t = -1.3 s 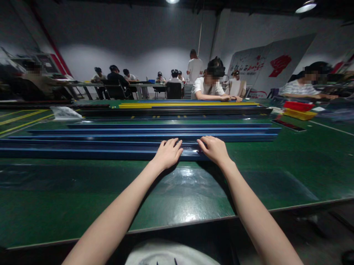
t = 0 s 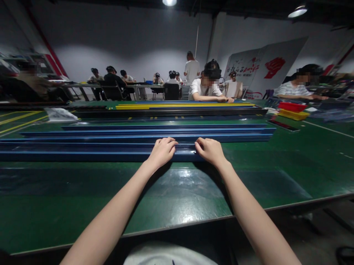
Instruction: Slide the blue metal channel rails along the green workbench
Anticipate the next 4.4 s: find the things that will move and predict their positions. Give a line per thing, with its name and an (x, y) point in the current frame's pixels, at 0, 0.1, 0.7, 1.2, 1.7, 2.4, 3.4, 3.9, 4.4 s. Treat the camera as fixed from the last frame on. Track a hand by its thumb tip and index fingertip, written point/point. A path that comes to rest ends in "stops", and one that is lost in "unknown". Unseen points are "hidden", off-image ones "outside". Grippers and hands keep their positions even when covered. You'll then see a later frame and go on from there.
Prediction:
left hand: (174, 146)/(179, 146) (178, 147)/(179, 147) (171, 150)/(180, 146) (166, 150)/(177, 145) (180, 150)/(180, 144) (166, 153)/(179, 146) (165, 153)/(179, 145) (180, 150)/(180, 146) (168, 152)/(181, 146)
right hand: (196, 143)/(197, 145) (193, 146)/(192, 146) (201, 139)/(203, 144) (200, 141)/(202, 146) (196, 146)/(193, 145) (202, 141)/(203, 144) (203, 138)/(206, 144) (193, 146)/(193, 148) (204, 138)/(206, 145)

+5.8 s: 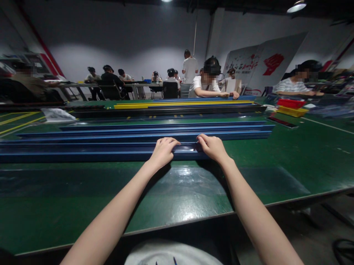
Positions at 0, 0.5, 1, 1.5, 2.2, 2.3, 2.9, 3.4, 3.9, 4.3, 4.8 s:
long clear plastic strip: (108, 149) (112, 149) (117, 147) (118, 147) (115, 148) stops
left hand: (170, 150)/(181, 146) (188, 155)/(187, 149) (187, 155)/(188, 150) (186, 154)/(189, 147) (186, 154)/(188, 150) (187, 154)/(187, 151) (187, 154)/(187, 151) (186, 155)/(181, 151) (186, 155)/(181, 153) stops
right hand: (199, 139)/(197, 141) (214, 133)/(210, 137) (211, 138)/(208, 144) (207, 140)/(208, 146) (207, 140)/(208, 146) (207, 141)/(208, 147) (207, 141)/(208, 146) (204, 144)/(208, 151) (204, 147)/(209, 151) stops

